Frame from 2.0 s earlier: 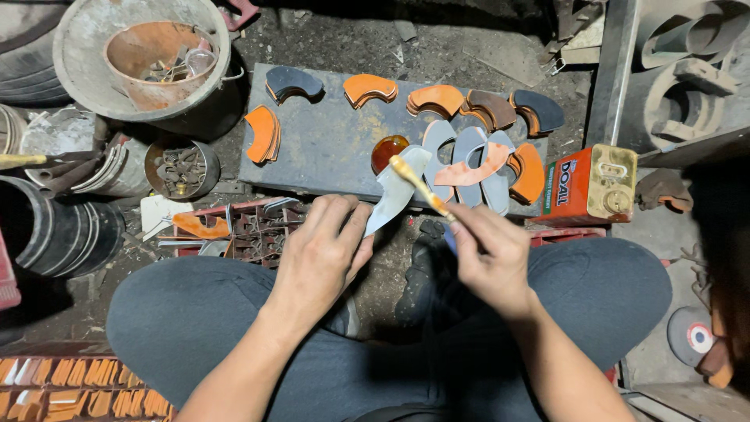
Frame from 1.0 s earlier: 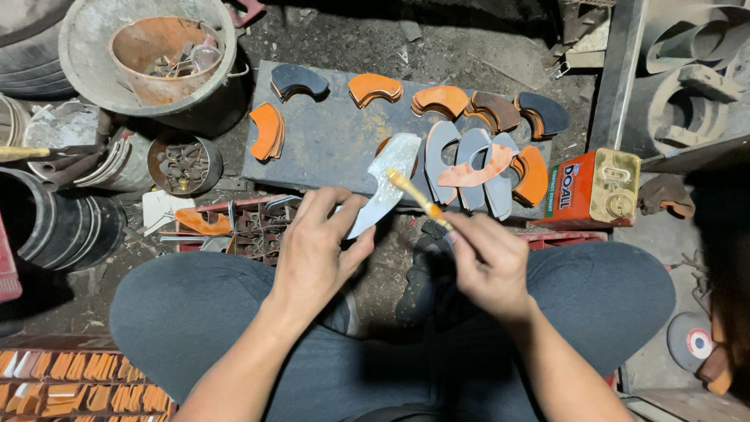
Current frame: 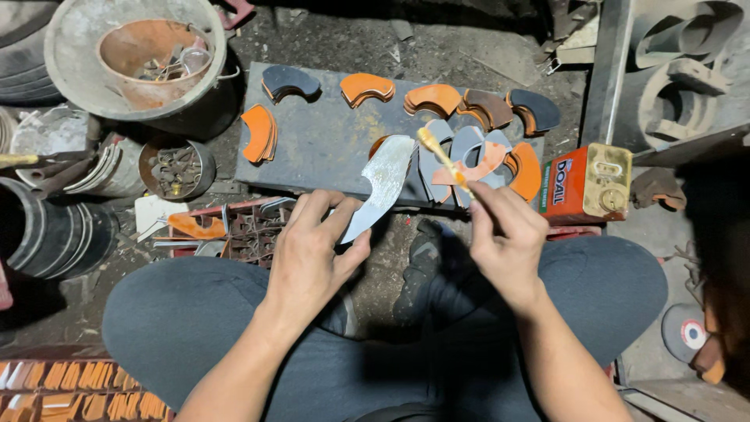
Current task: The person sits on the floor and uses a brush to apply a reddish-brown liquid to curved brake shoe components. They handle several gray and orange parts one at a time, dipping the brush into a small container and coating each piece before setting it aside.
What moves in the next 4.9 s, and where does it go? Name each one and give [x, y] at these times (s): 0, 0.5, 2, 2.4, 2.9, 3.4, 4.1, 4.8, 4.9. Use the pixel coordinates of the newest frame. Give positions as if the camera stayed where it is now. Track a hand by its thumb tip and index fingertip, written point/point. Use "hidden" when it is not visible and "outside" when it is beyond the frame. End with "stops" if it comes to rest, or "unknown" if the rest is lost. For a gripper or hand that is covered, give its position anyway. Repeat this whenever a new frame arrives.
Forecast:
orange and white toothbrush: [457, 177] [447, 185] [491, 136] [474, 149] [469, 152] [471, 148] [445, 149] [422, 150] [421, 152]
light gray curved piece: [384, 189] [391, 190] [405, 184] [418, 205] [410, 213] [410, 214] [379, 189] [386, 227] [376, 225]
left hand: [363, 237]/[357, 204] [367, 241]/[361, 207] [373, 235]/[373, 169] [388, 230]/[404, 188] [372, 221]/[393, 199] [384, 232]/[392, 177] [355, 210]/[347, 153] [363, 248]/[334, 203] [359, 246]/[326, 198]
right hand: [478, 201]/[472, 183] [472, 209]/[464, 192] [463, 184]/[466, 184] [456, 199]/[454, 203] [452, 198]/[449, 202] [456, 192]/[452, 199] [417, 185]/[420, 179] [425, 189]/[429, 163] [420, 190]/[422, 182]

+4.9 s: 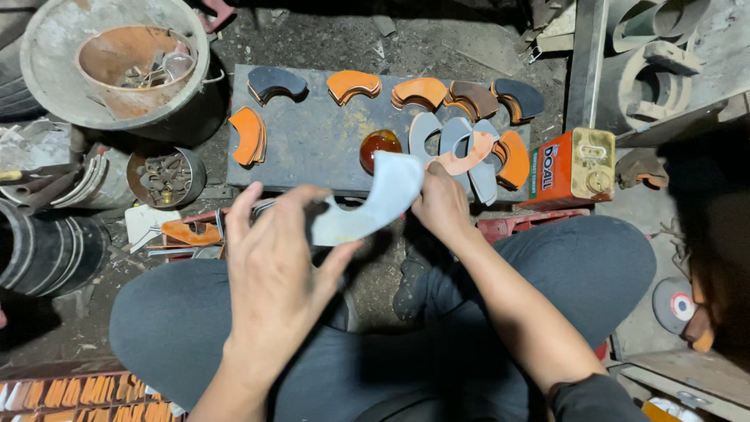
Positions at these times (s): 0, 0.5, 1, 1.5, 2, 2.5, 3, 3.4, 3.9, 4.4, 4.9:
orange and white toothbrush: [410, 143] [405, 152] [424, 141] [432, 133] [434, 136] [430, 141] [469, 134] [410, 220] [402, 230] [409, 218] [438, 191]
light gray curved piece: [370, 216] [361, 204] [361, 204] [364, 202] [366, 205] [359, 202] [357, 201] [355, 203] [357, 201] [354, 202] [360, 203]
left hand: [355, 238]/[319, 191] [349, 230]/[313, 186] [347, 229]/[307, 188] [349, 228]/[309, 186] [351, 232]/[318, 188] [347, 228]/[309, 184] stops
right hand: [411, 182]/[413, 174] [417, 169]/[411, 150] [434, 167]/[431, 144] [446, 164]/[444, 145] [450, 163]/[446, 146] [445, 164]/[440, 148] [484, 170]/[480, 148] [440, 243]/[429, 226] [435, 246]/[425, 231] [446, 239]/[429, 220] [468, 220]/[451, 197]

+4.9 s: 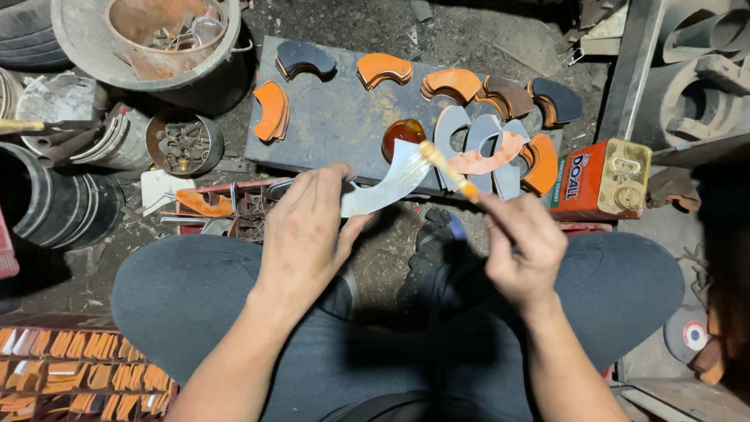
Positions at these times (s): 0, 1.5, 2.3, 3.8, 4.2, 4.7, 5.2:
orange and white toothbrush: [466, 189] [467, 173] [469, 181] [468, 168] [476, 163] [505, 153] [483, 163]
left hand: [366, 213]/[346, 174] [367, 216]/[357, 181] [359, 212]/[339, 171] [357, 209]/[334, 171] [361, 210]/[339, 171] [366, 212]/[348, 168] [366, 214]/[364, 177]
right hand: [493, 222]/[480, 197] [498, 202]/[488, 182] [497, 210]/[486, 190] [491, 202]/[483, 178] [500, 200]/[491, 172] [521, 204]/[514, 167] [512, 213]/[500, 175]

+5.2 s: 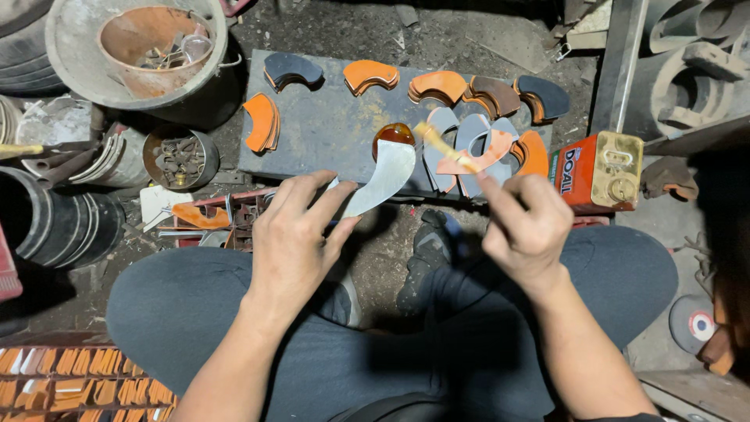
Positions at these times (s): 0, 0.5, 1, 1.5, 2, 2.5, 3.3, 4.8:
orange and white toothbrush: [466, 164] [473, 176] [431, 179] [439, 192] [424, 197] [450, 172] [469, 165] [461, 177]
light gray curved piece: [376, 191] [345, 171] [354, 196] [363, 202] [369, 205] [361, 199] [366, 200] [373, 200]
left hand: [354, 220]/[349, 184] [336, 194]/[361, 179] [331, 210]/[374, 197] [339, 211]/[382, 203] [346, 216]/[387, 210] [339, 211]/[380, 202] [344, 214]/[384, 206] [354, 217]/[391, 211]
right hand: [499, 212]/[484, 175] [495, 202]/[495, 186] [459, 205]/[451, 185] [465, 209]/[456, 190] [461, 214]/[452, 195] [473, 201]/[466, 181] [486, 195]/[483, 175] [487, 203]/[480, 182]

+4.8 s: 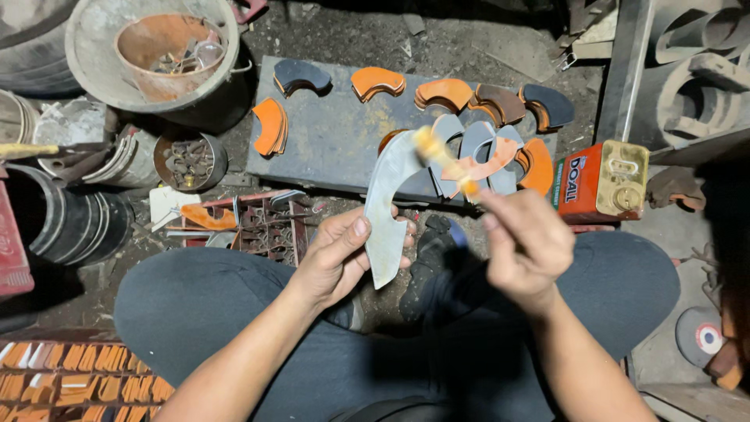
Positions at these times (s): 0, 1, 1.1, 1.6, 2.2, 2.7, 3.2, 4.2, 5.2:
orange and white toothbrush: [466, 184] [464, 176] [464, 185] [431, 215] [449, 192] [485, 159] [486, 158] [458, 174] [448, 180]
light gray curved piece: [380, 205] [363, 197] [363, 196] [364, 200] [370, 204] [215, 140] [238, 212] hidden hidden
left hand: [361, 222]/[397, 217] [343, 214]/[381, 203] [342, 213]/[381, 201] [346, 213]/[386, 201] [351, 219]/[389, 209] [200, 220]/[166, 172] [215, 195]/[220, 170] [278, 190]/[274, 191] [277, 194]/[279, 188]
right hand: [492, 210]/[486, 190] [484, 206]/[480, 186] [483, 210]/[480, 192] [463, 235]/[455, 216] [475, 214]/[468, 195] [504, 185]/[501, 168] [507, 186]/[503, 172] [483, 194]/[479, 182] [472, 198]/[468, 187]

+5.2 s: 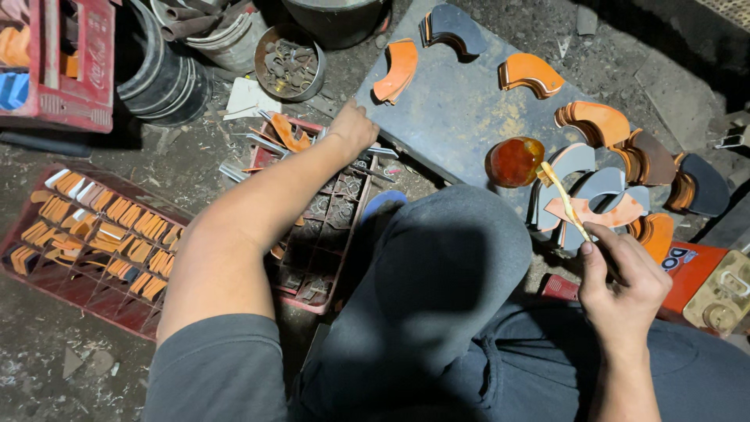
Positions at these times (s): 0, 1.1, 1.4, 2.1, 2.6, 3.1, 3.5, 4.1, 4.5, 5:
left hand: [366, 135]/[369, 129] [368, 146]/[375, 141] [361, 149]/[375, 135] [319, 139]/[322, 122] [329, 140]/[334, 124] [327, 139]/[331, 127] [325, 137]/[328, 124] [324, 137]/[324, 127] stops

